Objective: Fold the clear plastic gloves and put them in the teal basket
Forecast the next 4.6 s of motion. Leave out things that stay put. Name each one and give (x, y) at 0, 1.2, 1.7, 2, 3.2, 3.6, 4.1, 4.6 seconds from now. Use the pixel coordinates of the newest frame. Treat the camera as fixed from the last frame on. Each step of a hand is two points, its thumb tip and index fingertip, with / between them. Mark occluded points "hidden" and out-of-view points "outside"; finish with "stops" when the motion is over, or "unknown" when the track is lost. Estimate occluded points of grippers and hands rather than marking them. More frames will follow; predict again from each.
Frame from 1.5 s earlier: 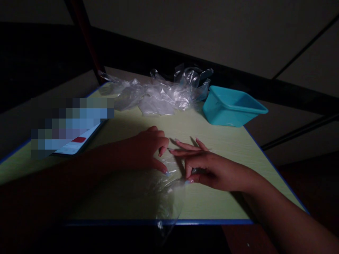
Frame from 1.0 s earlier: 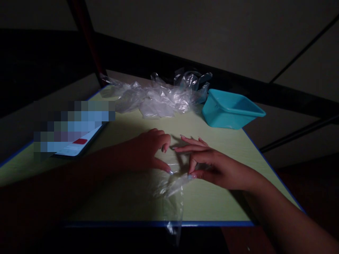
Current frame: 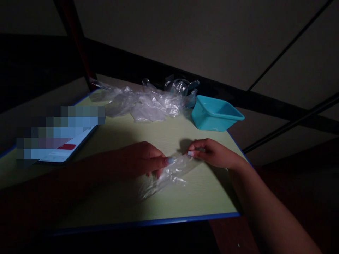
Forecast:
clear plastic glove: (164, 175) (158, 175) (158, 175) (157, 175) (164, 171) (168, 165) (166, 152) (168, 148)
right hand: (188, 155)/(190, 160) (192, 140)/(187, 130) (183, 148)/(179, 141) (184, 153)/(186, 151) (187, 152)/(190, 151) (188, 149)/(193, 147) (189, 140)/(191, 143) (191, 139)/(191, 140)

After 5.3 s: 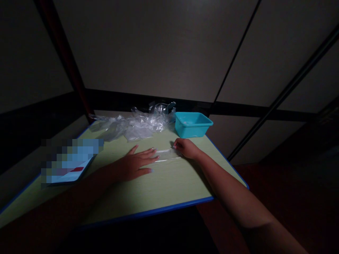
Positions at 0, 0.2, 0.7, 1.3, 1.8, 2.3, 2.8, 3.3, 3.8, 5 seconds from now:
right hand: (175, 148)/(174, 149) (176, 148)/(174, 149) (175, 148)/(175, 148) (176, 148)/(175, 147) (164, 154)/(158, 141) (171, 157)/(163, 143) (160, 162)/(156, 147) (169, 153)/(167, 141) (163, 154)/(159, 143) (163, 154)/(159, 143)

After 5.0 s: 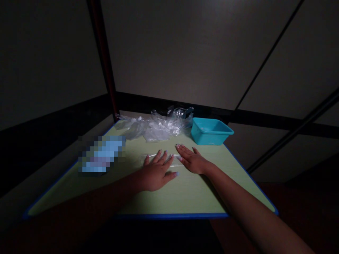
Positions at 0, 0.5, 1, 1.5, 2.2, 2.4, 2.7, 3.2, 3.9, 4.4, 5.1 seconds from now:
left hand: (178, 174)/(174, 156) (170, 167)/(166, 152) (164, 153)/(161, 137) (137, 123)/(151, 134) (138, 125)/(136, 143) (137, 125)/(137, 143) (144, 126)/(141, 150) (126, 123)/(134, 141) (130, 125)/(135, 143) (137, 126)/(147, 145) (141, 126)/(141, 143)

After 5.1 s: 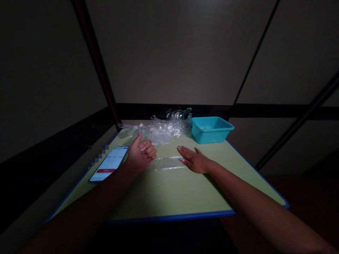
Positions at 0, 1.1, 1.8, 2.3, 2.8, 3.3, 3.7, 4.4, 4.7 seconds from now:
left hand: (141, 133)/(142, 149) (142, 134)/(166, 137) (156, 139)/(166, 143) (166, 161)/(170, 158) (166, 163)/(166, 158) (167, 159)/(166, 160) (168, 167)/(170, 164) stops

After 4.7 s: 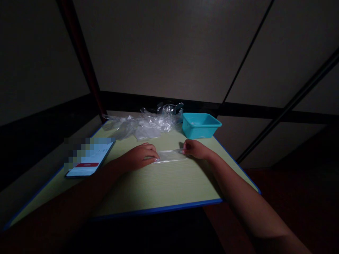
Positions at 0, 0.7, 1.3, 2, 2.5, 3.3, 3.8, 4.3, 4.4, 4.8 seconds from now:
left hand: (157, 159)/(161, 160) (155, 159)/(160, 159) (154, 157)/(158, 161) (153, 157)/(160, 161) (152, 154)/(161, 158) (162, 160)/(168, 160) (165, 168)/(170, 157) (165, 168)/(169, 157) (165, 170)/(168, 161) (165, 170)/(170, 160)
right hand: (182, 152)/(184, 151) (181, 151)/(185, 151) (181, 153)/(186, 152) (182, 146)/(184, 147) (183, 146)/(187, 147) (185, 143)/(188, 147) (185, 143)/(187, 147) (184, 142)/(188, 147) (184, 142)/(188, 147) (186, 144)/(188, 147)

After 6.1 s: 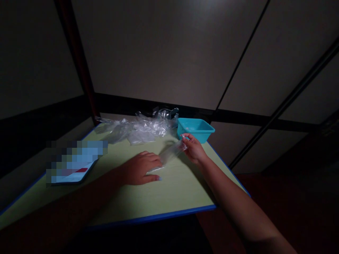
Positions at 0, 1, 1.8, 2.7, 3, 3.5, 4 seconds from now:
clear plastic glove: (165, 157) (163, 155) (157, 163) (162, 160) stops
left hand: (159, 180)/(164, 169) (142, 137)/(157, 152) (148, 143)/(160, 152) (144, 140)/(160, 155) (144, 139)/(161, 155) (144, 139)/(161, 151) (140, 136)/(159, 145)
right hand: (182, 137)/(183, 136) (173, 133)/(174, 131) (141, 144)/(142, 142) (186, 149)/(188, 148) (174, 149)/(172, 145) (169, 164)/(171, 147) (170, 171)/(166, 155)

